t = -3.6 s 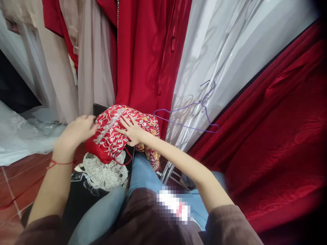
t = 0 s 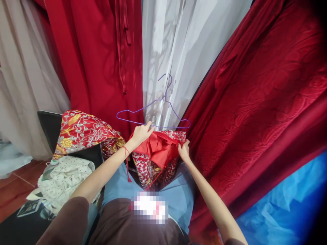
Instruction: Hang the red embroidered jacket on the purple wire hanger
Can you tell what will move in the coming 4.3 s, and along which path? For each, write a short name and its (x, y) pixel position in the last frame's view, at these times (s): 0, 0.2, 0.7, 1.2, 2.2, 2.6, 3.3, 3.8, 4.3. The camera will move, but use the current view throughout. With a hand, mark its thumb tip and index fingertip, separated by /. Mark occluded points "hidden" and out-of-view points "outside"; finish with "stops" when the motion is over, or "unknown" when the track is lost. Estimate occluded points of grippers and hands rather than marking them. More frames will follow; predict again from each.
red embroidered garment: (154, 157) (156, 157) (162, 158) (159, 155) (154, 158) (152, 160) (150, 155) (151, 151) (154, 154)
purple wire hanger: (159, 110) (158, 111) (158, 113) (154, 113) (153, 113) (154, 112) (156, 111) (156, 112) (159, 112)
left hand: (154, 128)/(149, 124) (151, 131)/(148, 130) (153, 134)/(150, 137) (151, 134)/(148, 134) (148, 133)/(146, 133) (144, 139)/(138, 128) (123, 119)/(122, 119) (120, 107)/(117, 109) unknown
right hand: (178, 143)/(182, 140) (185, 135)/(184, 137) (188, 126)/(193, 127) (179, 114)/(179, 113) (172, 119)/(176, 123) (172, 122)/(173, 122) (182, 121)/(183, 121) (182, 123)/(181, 120) (183, 125)/(180, 119)

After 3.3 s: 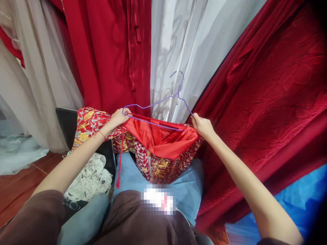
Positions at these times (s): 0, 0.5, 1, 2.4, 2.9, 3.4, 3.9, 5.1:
red embroidered garment: (158, 151) (160, 148) (163, 151) (163, 147) (162, 147) (161, 145) stops
purple wire hanger: (166, 108) (166, 109) (168, 110) (170, 109) (172, 108) (172, 107) (173, 103) (174, 103)
left hand: (133, 115)/(132, 116) (130, 104)/(127, 106) unknown
right hand: (191, 119)/(192, 119) (191, 121)/(190, 118) (193, 122)/(189, 117) (207, 118)/(206, 113) (195, 139)/(185, 130) (184, 144)/(170, 139) (161, 119)/(163, 112) (149, 97)/(150, 94)

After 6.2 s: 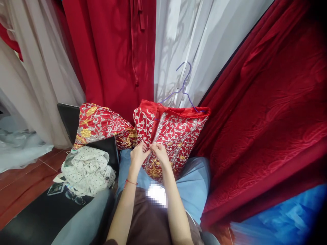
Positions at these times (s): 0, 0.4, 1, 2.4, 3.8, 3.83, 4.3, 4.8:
left hand: (148, 149)/(146, 149) (149, 148)/(150, 148) (152, 148)/(150, 150) (156, 98)/(150, 108) (148, 140)/(148, 141) (146, 140)/(146, 141) (156, 150)/(156, 147) (154, 137)/(156, 137)
right hand: (149, 143)/(152, 149) (150, 141)/(150, 146) (154, 114)/(154, 119) (214, 109)/(208, 108) (161, 139)/(159, 140) (162, 139)/(160, 140) (155, 142)/(154, 145) (155, 146)/(151, 149)

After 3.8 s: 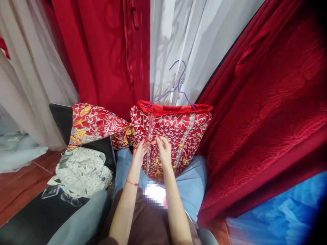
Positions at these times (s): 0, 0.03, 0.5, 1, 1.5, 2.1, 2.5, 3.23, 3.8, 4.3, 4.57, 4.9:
left hand: (144, 140)/(145, 141) (143, 140)/(143, 140) (153, 149)/(153, 146) (150, 136)/(153, 136) (148, 135)/(151, 135) (154, 128)/(153, 129) (143, 134)/(141, 137) (145, 136)/(142, 140) (144, 135)/(143, 136) (134, 113)/(133, 114) (147, 111)/(146, 116) (154, 107)/(151, 109)
right hand: (157, 139)/(156, 139) (158, 139)/(156, 139) (152, 141)/(150, 145) (151, 145)/(148, 149) (157, 143)/(157, 146) (158, 146)/(157, 147) (150, 135)/(149, 135) (141, 122)/(145, 133) (145, 135)/(144, 136) (182, 113)/(179, 114) (165, 114)/(164, 114) (153, 110)/(152, 108)

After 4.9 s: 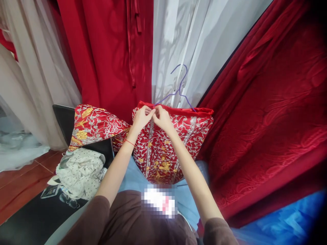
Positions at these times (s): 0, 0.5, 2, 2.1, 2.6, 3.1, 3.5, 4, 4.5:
left hand: (154, 110)/(151, 111) (152, 114)/(150, 115) (142, 108)/(143, 112) (145, 108)/(147, 111) (156, 124)/(156, 122) (154, 119)/(151, 122) (148, 115)/(147, 116) (140, 110)/(139, 111) (142, 110)/(141, 112)
right hand: (153, 113)/(153, 110) (154, 113)/(154, 115) (160, 121)/(159, 123) (160, 119)/(157, 122) (155, 119)/(152, 119) (154, 119)/(152, 115) (162, 118)/(159, 117) (166, 114)/(165, 113) (165, 107)/(166, 109)

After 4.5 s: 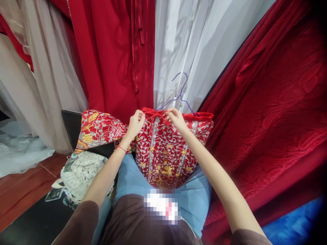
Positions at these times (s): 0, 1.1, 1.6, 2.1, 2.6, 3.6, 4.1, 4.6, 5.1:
red embroidered garment: (170, 148) (171, 147) (171, 148) (171, 147) (170, 147) (168, 147) (157, 143) (161, 145) (165, 148)
left hand: (145, 114)/(144, 116) (150, 115)/(150, 108) (156, 117)/(160, 116) (157, 116)/(159, 116) (145, 112)/(147, 110) (123, 151)/(115, 159) (112, 126)/(102, 123) (120, 103)/(116, 100) (124, 98)/(118, 94)
right hand: (167, 112)/(168, 113) (173, 114)/(172, 112) (157, 123)/(158, 125) (162, 124)/(163, 126) (181, 120)/(184, 114) (141, 127)/(141, 119) (119, 115)/(116, 114) (133, 107)/(133, 104) (148, 118)/(156, 120)

